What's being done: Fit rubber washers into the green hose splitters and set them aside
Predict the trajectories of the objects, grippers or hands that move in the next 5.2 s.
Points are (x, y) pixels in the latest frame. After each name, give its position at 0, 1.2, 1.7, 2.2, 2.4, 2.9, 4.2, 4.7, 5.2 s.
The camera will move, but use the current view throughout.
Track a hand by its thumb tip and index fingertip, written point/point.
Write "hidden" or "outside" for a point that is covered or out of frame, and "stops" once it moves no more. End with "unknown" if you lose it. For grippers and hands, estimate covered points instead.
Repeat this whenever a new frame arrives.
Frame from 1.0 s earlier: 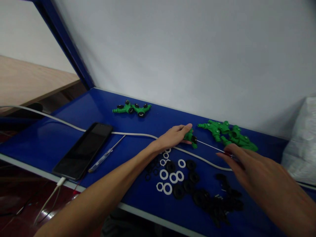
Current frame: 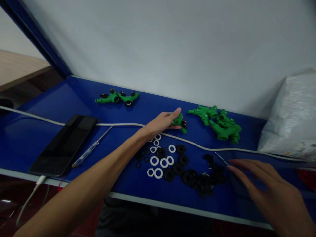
green Y-shaped hose splitter: (179, 122) (173, 119) (174, 119) (175, 119) (176, 120) (182, 120) (183, 118) (184, 118) (186, 119)
screwdriver with red and clear handle: (232, 168) hidden hidden hidden hidden (240, 169) stops
left hand: (183, 108)/(186, 119) (175, 107)/(186, 113) (176, 107)/(184, 115) (177, 107)/(185, 115) (178, 106)/(187, 116) (186, 107)/(190, 117) (183, 107)/(189, 113) (184, 108)/(190, 116) (187, 106)/(192, 114)
right hand: (237, 170)/(228, 164) (188, 128)/(184, 120) (189, 130)/(191, 122) (189, 129)/(192, 118) (186, 128)/(186, 123) (181, 129)/(182, 125) (189, 128)/(177, 126) (188, 129)/(179, 125) (182, 129)/(185, 134)

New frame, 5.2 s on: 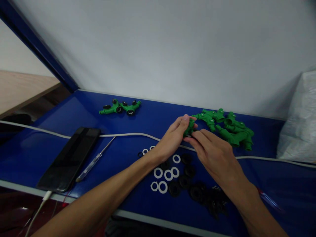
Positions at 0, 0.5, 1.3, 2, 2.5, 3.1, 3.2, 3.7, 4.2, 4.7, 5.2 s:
green Y-shaped hose splitter: (190, 128) (193, 125) (186, 127) (183, 126) (183, 128) (183, 129) (183, 129) (183, 129) (182, 128) (182, 130) (185, 130)
left hand: (189, 114)/(196, 121) (188, 116)/(198, 118) (200, 125)/(197, 115) (189, 128)/(188, 112) (189, 131)/(190, 115) (188, 131)/(191, 116) (188, 130)/(190, 116) (188, 131)/(190, 116) (189, 132)/(190, 116) (188, 124)/(194, 118) (192, 126)/(196, 119)
right hand: (186, 139)/(189, 143) (191, 133)/(196, 159) (186, 134)/(187, 147) (221, 164)/(217, 162) (234, 194)/(226, 182) (229, 177)/(227, 166) (227, 175)/(224, 166) (226, 172)/(222, 173) (218, 161)/(213, 160) (189, 137)/(187, 137) (186, 137)/(189, 138)

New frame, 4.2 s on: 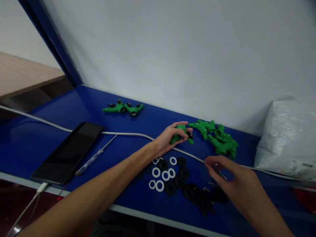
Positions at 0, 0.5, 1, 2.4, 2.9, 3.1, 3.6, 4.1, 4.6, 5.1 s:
screwdriver with red and clear handle: (237, 188) (237, 188) (237, 188) (237, 188) (227, 174) (223, 167) (210, 150) (204, 150) (205, 146) (205, 143)
black valve knob: hidden (182, 137) hidden (181, 137) (177, 136) (176, 135) (179, 139) (178, 139) (180, 139) (181, 138)
small metal screw: hidden (185, 139) hidden (181, 137) (178, 135) (177, 134) (181, 138) (179, 139) (182, 140) (183, 138)
left hand: (187, 137)/(188, 123) (187, 130)/(191, 126) (190, 132)/(193, 127) (185, 123)/(194, 126) (182, 123)/(191, 126) (179, 122)/(188, 126) (185, 124)/(190, 128) (184, 125)/(190, 129) (187, 126)/(191, 130) (185, 121)/(190, 127)
right hand: (210, 164)/(205, 163) (188, 141)/(186, 141) (186, 140)/(187, 141) (225, 160)/(224, 156) unknown

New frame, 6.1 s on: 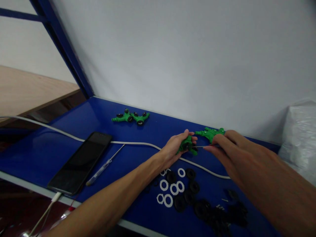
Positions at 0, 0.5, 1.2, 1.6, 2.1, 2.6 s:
right hand: (223, 160)/(207, 148) (223, 161)/(204, 144) (230, 161)/(206, 149) unknown

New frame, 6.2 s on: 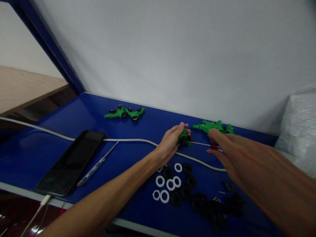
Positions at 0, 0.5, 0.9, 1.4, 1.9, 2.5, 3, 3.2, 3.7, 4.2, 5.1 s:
green Y-shaped hose splitter: (183, 138) (183, 136) (183, 136) (184, 137) (191, 140) (194, 142) (194, 148) (190, 152) (189, 155) (188, 157) (187, 157)
screwdriver with red and clear handle: hidden (208, 146) (252, 156) (255, 202) stops
left hand: (183, 123)/(189, 126) (183, 121)/(188, 126) (181, 118)/(188, 126) (186, 123)/(191, 129) (198, 128)/(199, 135) (184, 116)/(193, 129) (180, 134)/(175, 138) (157, 162)/(155, 159) (149, 165)/(154, 160) (150, 165)/(150, 158) (153, 162)/(151, 157)

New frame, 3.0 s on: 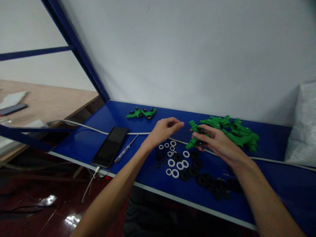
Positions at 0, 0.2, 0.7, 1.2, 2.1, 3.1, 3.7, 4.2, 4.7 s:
green Y-shaped hose splitter: (197, 136) (194, 139) (193, 142) (192, 143) (191, 143) (196, 139) (201, 136) stops
small black rubber O-ring: hidden hidden hidden hidden (163, 148) hidden hidden (196, 122) (196, 127)
left hand: (184, 126)/(182, 130) (168, 147)/(167, 147) (162, 151)/(166, 148) (163, 151)/(163, 147) (165, 148)/(164, 146) (198, 122)/(199, 127) (203, 121)/(200, 126) (201, 122)/(197, 128) (202, 126)/(196, 129)
right hand: (192, 137)/(192, 133) (189, 140)/(190, 136) (188, 144)/(187, 140) (187, 146)/(187, 142) (188, 144)/(185, 136) (198, 126)/(191, 127) (199, 123)/(192, 129) (201, 122)/(193, 128) (200, 123)/(198, 134)

